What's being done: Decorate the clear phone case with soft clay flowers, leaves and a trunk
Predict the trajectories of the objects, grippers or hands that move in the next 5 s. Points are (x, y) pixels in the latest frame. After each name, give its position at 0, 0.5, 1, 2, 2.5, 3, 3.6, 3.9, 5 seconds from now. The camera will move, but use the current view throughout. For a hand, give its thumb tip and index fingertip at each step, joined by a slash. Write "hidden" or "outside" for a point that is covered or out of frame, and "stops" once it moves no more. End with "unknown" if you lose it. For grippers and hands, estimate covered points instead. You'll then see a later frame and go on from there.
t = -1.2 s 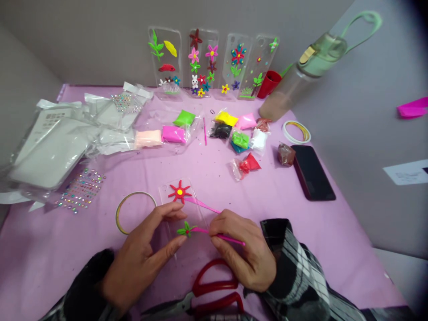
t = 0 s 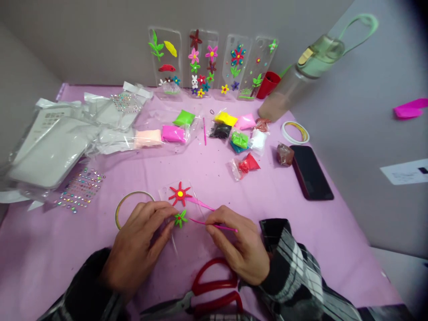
pink flat-bladed sculpting tool: (213, 225) (205, 227) (205, 226) (208, 226) (216, 224) (207, 238) (202, 243) stops
right hand: (211, 228)/(204, 229) (203, 231)/(193, 233) (203, 231)/(194, 232) (205, 228)/(198, 231) (212, 227)/(206, 229) (201, 241)/(195, 238) (195, 244)/(189, 242) (194, 243)/(188, 242) (199, 247)/(188, 249)

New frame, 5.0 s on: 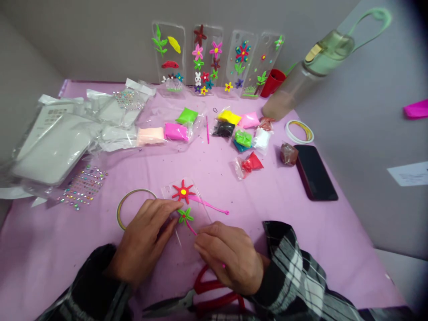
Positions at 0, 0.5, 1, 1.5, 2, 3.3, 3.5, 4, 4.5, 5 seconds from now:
green clay flower: (185, 215) (190, 216) (186, 220) (185, 220) (193, 224) (194, 229) stops
pink flat-bladed sculpting tool: (205, 244) (227, 245) (224, 250) (248, 205) (220, 206) (222, 205) (221, 205) stops
left hand: (178, 219)/(186, 206) (170, 219)/(173, 197) (183, 223)/(183, 202) (182, 224)/(184, 208) (189, 228)/(189, 209) (187, 230)/(191, 220) (187, 227)/(189, 219) (188, 229)/(191, 225) (188, 231)/(194, 222) (185, 229)/(189, 224)
right hand: (202, 246)/(192, 248) (218, 244)/(208, 244) (215, 251)/(204, 250) (241, 213)/(228, 206) (199, 238)/(204, 211) (201, 237)/(205, 211) (199, 243)/(204, 211) (200, 241)/(203, 217) (202, 238)/(204, 216) (202, 237)/(203, 215)

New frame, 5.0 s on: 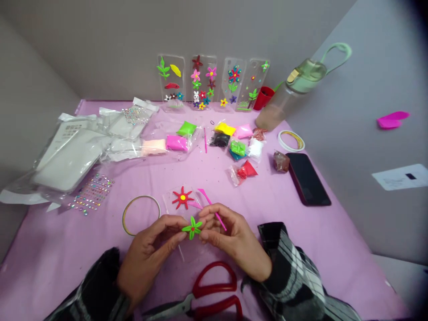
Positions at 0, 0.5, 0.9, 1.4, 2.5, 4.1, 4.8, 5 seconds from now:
green clay flower: (193, 228) (181, 219) (179, 217) (176, 218) (186, 254) (177, 253) stops
pink flat-bladed sculpting tool: (213, 209) (217, 206) (219, 205) (225, 203) (222, 210) stops
red-handled scissors: (197, 300) (197, 300) (197, 300) (197, 300) (197, 300) (200, 295) (200, 278) (216, 262)
thin white tape roll with yellow core: (141, 216) (141, 216) (141, 216) (141, 216) (141, 216) (139, 218) (167, 304) (168, 301)
left hand: (184, 231)/(187, 227) (176, 226)/(179, 219) (174, 225)/(178, 219) (170, 226)/(173, 217) (180, 260)/(183, 260) (129, 238)/(136, 239) outside outside
right hand: (198, 236)/(200, 218) (204, 224)/(203, 214) (205, 223)/(205, 214) (219, 212)/(211, 210) (216, 266)/(215, 273) (221, 305)/(193, 280) outside/(180, 267) (190, 305)/(190, 251)

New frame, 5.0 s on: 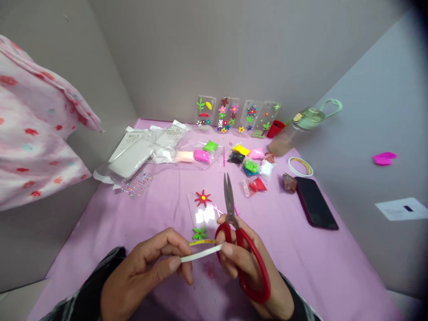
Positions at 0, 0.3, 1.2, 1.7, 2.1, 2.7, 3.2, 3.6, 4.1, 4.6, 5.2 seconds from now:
red-handled scissors: (234, 230) (236, 233) (242, 244) (233, 250) (230, 258) (225, 258) (231, 251) (242, 240) (224, 263) (226, 261) (231, 249)
thin white tape roll with yellow core: (200, 251) (197, 259) (204, 273) (205, 275) (199, 272) (196, 279) (204, 273) (206, 272) (198, 279) (203, 280) (200, 275)
left hand: (185, 254)/(191, 264) (178, 258)/(181, 271) (177, 266)/(182, 283) (191, 278)/(182, 292) (192, 276)/(177, 287) (199, 280)/(191, 303) (191, 274)/(183, 300) (190, 276)/(185, 305) (195, 273)/(173, 294) (197, 282)/(174, 306) (187, 272)/(184, 305)
right hand: (220, 243)/(217, 223) (225, 255)/(219, 230) (234, 269)/(223, 248) (220, 287)/(218, 252) (214, 294)/(217, 253) (216, 294)/(213, 254) (218, 286)/(216, 250) (235, 259)/(226, 242) (211, 307)/(212, 263) (210, 297)/(214, 263) (218, 274)/(215, 252)

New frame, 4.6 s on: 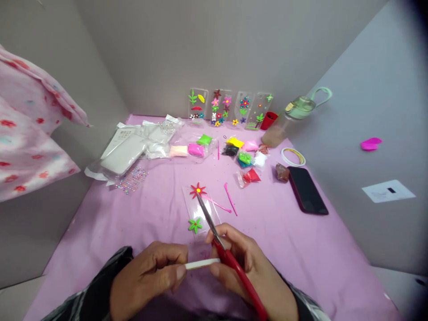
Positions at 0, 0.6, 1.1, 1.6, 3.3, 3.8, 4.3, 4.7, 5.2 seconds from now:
red-handled scissors: (221, 249) (226, 237) (233, 232) (223, 253) (243, 272) (241, 270) (243, 273) (219, 239) (209, 229)
thin white tape roll with yellow core: (197, 265) (194, 261) (201, 256) (204, 273) hidden hidden hidden (165, 236) (164, 229)
left hand: (190, 267)/(169, 290) (181, 258)/(179, 288) (180, 252)/(175, 283) (202, 263)/(178, 285) unknown
right hand: (202, 278)/(207, 248) (209, 257)/(208, 238) (221, 248)/(217, 235) (206, 284)/(211, 251) (295, 185)/(315, 179) (259, 268)/(250, 263) (263, 282)/(244, 266) (229, 244)/(216, 224) (215, 230)/(204, 213)

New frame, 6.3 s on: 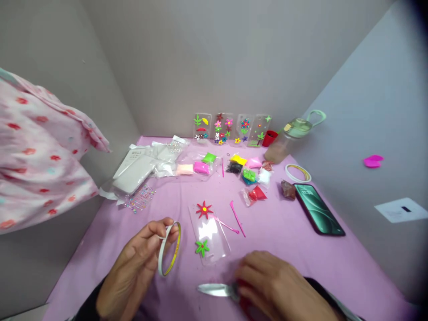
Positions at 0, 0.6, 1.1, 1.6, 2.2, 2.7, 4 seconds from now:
red-handled scissors: (235, 292) (223, 288) (223, 288) (223, 288) (223, 288) (223, 288) hidden
thin white tape roll with yellow core: (170, 249) (174, 239) (168, 219) (165, 220) stops
clear phone case with red clay flower: (209, 233) (209, 233) (202, 232) (203, 229) (204, 231) (209, 234) (206, 224)
small piece of white tape: hidden (194, 273) (201, 225) (199, 227) (201, 227) (204, 228) (203, 216)
left hand: (160, 232)/(165, 238) (191, 270)/(181, 253) (170, 236)/(185, 240) (179, 237)/(197, 226) (181, 232)/(198, 228) (181, 230)/(182, 229) (197, 215)/(194, 215)
right hand: (238, 280)/(243, 293) (184, 279)/(193, 271) (203, 224)/(203, 230) (204, 225)/(201, 230) (210, 221)/(211, 221) (218, 235)/(218, 212) (207, 221)/(211, 206)

